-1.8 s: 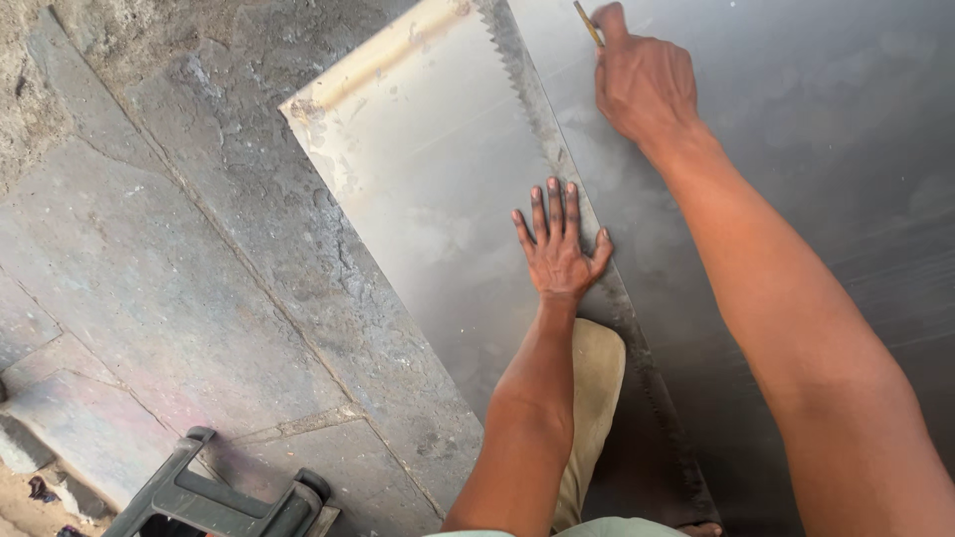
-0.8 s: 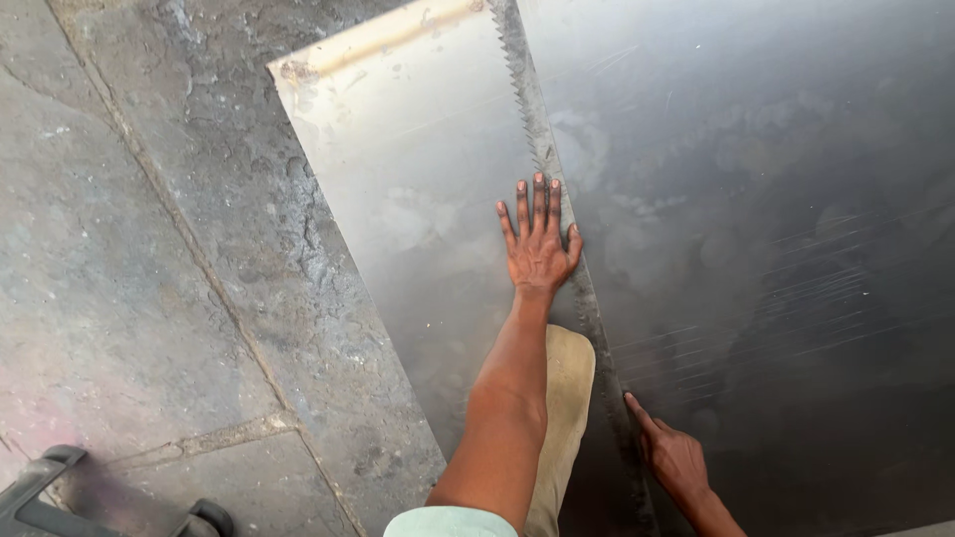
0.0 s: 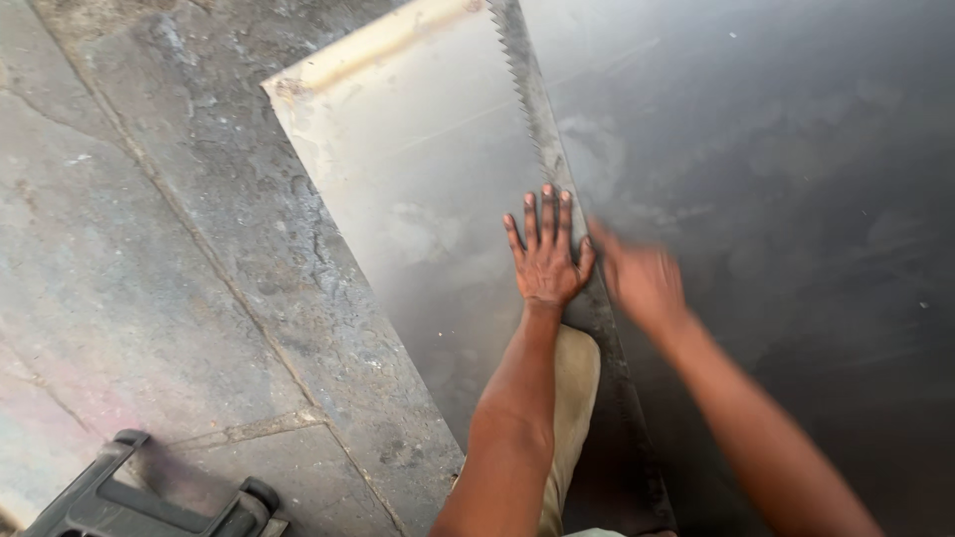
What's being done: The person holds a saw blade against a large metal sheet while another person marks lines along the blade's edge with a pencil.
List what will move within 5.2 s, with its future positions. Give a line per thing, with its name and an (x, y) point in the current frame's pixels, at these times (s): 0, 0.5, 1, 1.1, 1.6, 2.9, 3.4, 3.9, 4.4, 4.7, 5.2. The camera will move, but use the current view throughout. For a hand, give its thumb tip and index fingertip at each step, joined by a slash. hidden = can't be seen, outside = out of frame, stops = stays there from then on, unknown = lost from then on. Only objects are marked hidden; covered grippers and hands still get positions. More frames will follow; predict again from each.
long toothed saw blade: (595, 295) (646, 276) (651, 257) (651, 258) (667, 318) (665, 307) (651, 261) (582, 245) (568, 274) (585, 269) (650, 255)
yellow marking pencil: hidden hidden hidden hidden (696, 479) (706, 465) (761, 376) (595, 37) hidden hidden hidden
left hand: (585, 235)/(564, 190) (638, 200)/(616, 155) (650, 140)/(616, 81) (655, 137)/(618, 77) (660, 164)/(612, 100) (648, 170)/(604, 113) (643, 182)/(610, 133) (571, 183)/(537, 136) (554, 218)/(533, 173) (565, 203)/(542, 155) (638, 177)/(618, 130)
right hand: (615, 259)/(597, 222) (686, 346)/(677, 310) outside outside (694, 468)/(725, 478) (704, 456)/(728, 464) (755, 390)/(761, 376) (604, 66)/(611, 47) outside (622, 311)/(606, 272) (686, 307)/(678, 273)

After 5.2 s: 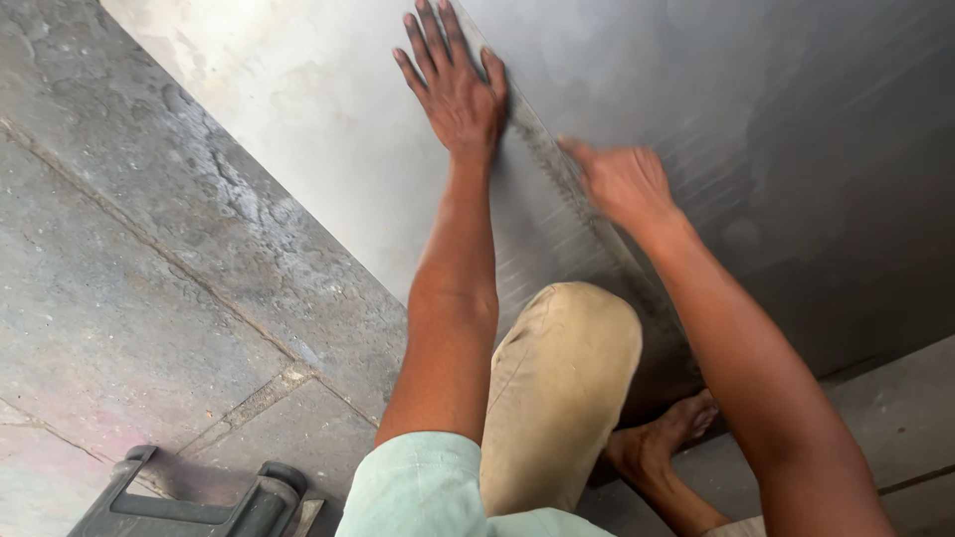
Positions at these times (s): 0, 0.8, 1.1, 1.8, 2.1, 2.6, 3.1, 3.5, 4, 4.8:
long toothed saw blade: (533, 134) (571, 179) (626, 219) (599, 199) (620, 189) (623, 197) (634, 202) (624, 204) (599, 196) (540, 162)
yellow marking pencil: hidden (757, 384) (723, 384) (713, 358) (730, 375) (734, 378) (740, 381) (732, 376) (765, 347) outside
left hand: (482, 51)/(437, 6) (507, 19)/outside (516, 29)/outside (472, 42)/outside (547, 53)/(483, 5) (541, 55)/(488, 1) (545, 44)/outside (535, 48)/outside (521, 82)/(463, 37) (509, 108)/(465, 70)
right hand: (592, 177)/(568, 143) (758, 399)/(772, 390) (719, 370)/(757, 368) (711, 350)/(741, 347) (723, 362)/(749, 365) (726, 367)/(757, 370) (737, 368)/(772, 369) (727, 364)/(758, 367) (738, 332)/(767, 324) outside

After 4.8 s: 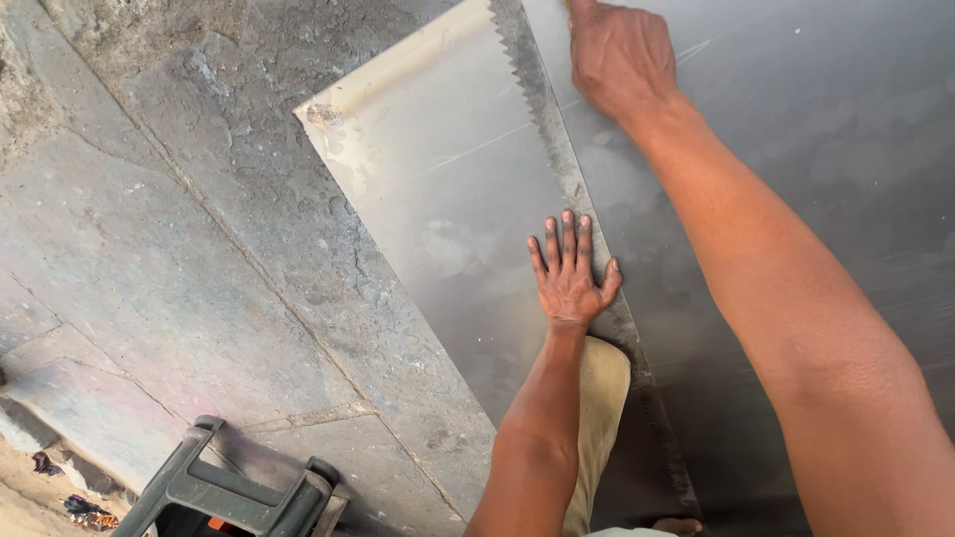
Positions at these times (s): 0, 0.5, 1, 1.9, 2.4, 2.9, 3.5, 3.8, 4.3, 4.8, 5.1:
long toothed saw blade: (624, 325) (624, 315) (625, 333) (638, 324) (670, 339) (682, 324) (715, 375) (696, 391) (683, 329) (727, 403) (730, 403)
yellow marking pencil: (567, 6) hidden hidden hidden hidden outside (758, 522) (728, 496) (732, 457) (768, 533) (767, 535)
left hand: (612, 259)/(585, 218) (613, 263)/(587, 226) (608, 275)/(591, 238) (621, 251)/(602, 207) (657, 257)/(626, 215) (699, 234)/(646, 184) (668, 212)/(635, 161) (664, 257)/(618, 217) (671, 255)/(640, 222) (682, 263)/(644, 200) (686, 264)/(648, 201)
right hand: (582, 24)/outside (564, 28)/outside (657, 356)/(637, 317) (688, 425)/(675, 385) (731, 413)/(716, 379) outside (751, 511)/(782, 522) (724, 490)/(748, 495) (741, 466)/(750, 466) (765, 527)/(792, 533) (767, 528)/(791, 534)

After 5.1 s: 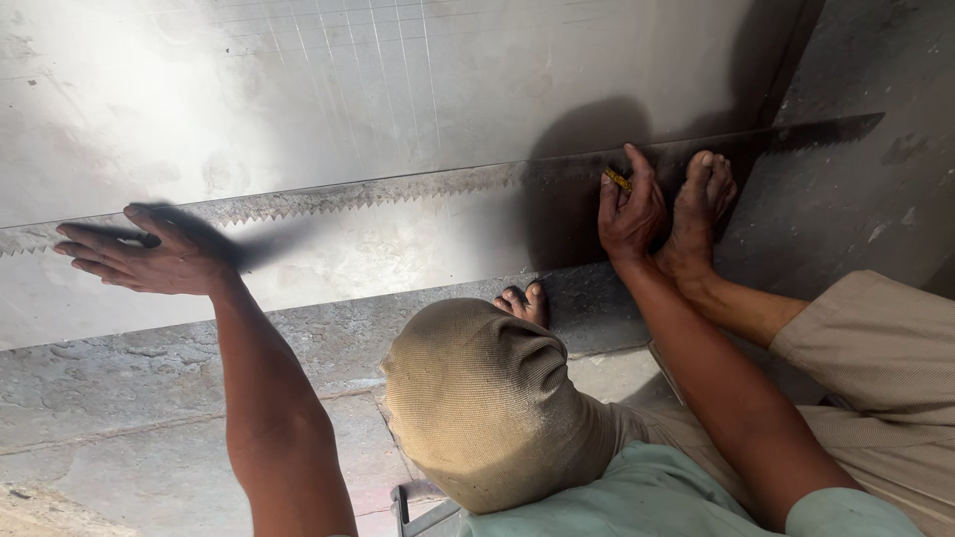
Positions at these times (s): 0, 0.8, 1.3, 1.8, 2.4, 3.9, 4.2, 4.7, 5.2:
long toothed saw blade: (336, 195) (289, 226) (186, 295) (188, 310) (179, 310) (216, 160) (223, 159) (224, 160) (218, 165)
yellow marking pencil: (618, 179) (525, 124) outside outside hidden (551, 121) (560, 135) (563, 139) (370, 19)
left hand: (129, 209)/(62, 226) (127, 241)/(50, 272) (133, 274)/(71, 286) (171, 285)/(125, 294) (145, 287)/(98, 289) (15, 165)/outside (27, 168)/outside (20, 165)/outside (74, 163)/(2, 194)
right hand: (607, 174)/(633, 144) (504, 145)/(506, 123) outside outside (95, 282)/(56, 286) (538, 127)/(567, 85) (542, 132)/(566, 97) (547, 137)/(569, 104) (390, 46)/(374, 20)

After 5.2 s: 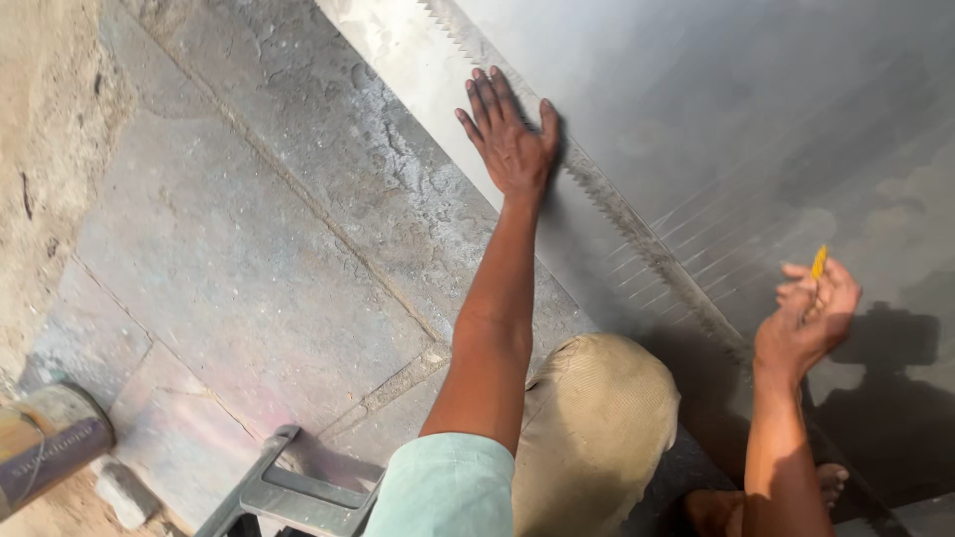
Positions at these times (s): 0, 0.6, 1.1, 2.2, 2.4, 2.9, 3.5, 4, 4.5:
long toothed saw blade: (604, 194) (580, 188) (638, 194) (544, 168) (499, 176) (444, 217) (465, 211) (580, 178) (615, 181)
yellow marking pencil: (818, 264) (664, 239) (726, 331) (648, 229) (530, 109) outside hidden hidden hidden
left hand: (544, 102)/(490, 67) (533, 109)/(486, 68) (548, 55)/(494, 11) (477, 76)/(421, 33) (454, 104)/(403, 64) (435, 174)/(397, 141) (443, 155)/(408, 120) (517, 100)/(473, 60) (534, 61)/(494, 22)
right hand: (808, 286)/(818, 267) (656, 239)/(674, 235) (719, 318)/(761, 320) (647, 241)/(656, 218) (542, 123)/(529, 103) (319, 3)/outside (546, 260)/(522, 225) (633, 199)/(604, 165) (866, 478)/(846, 435)

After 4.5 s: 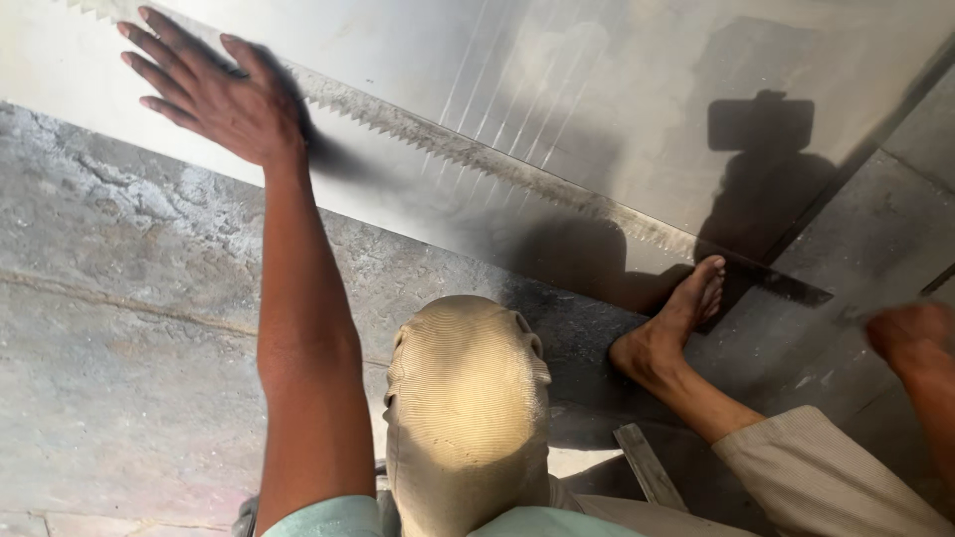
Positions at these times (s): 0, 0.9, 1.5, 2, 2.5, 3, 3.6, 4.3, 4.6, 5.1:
long toothed saw blade: (400, 124) (419, 159) (416, 169) (412, 177) (421, 179) (386, 121) (416, 114) (418, 114) (410, 138) (292, 188)
yellow marking pencil: hidden (688, 251) hidden hidden hidden (694, 244) (677, 249) (678, 247) (698, 223) (120, 76)
left hand: (223, 37)/(148, 11) (259, 98)/(179, 95) (286, 126)/(220, 129) (288, 133)/(224, 137) (291, 131)/(228, 134) (254, 56)/(172, 49) (240, 12)/outside (249, 11)/outside (266, 60)/(184, 51) (212, 139)/(135, 128)
right hand: (737, 287)/(710, 259) (668, 234)/(702, 217) unknown

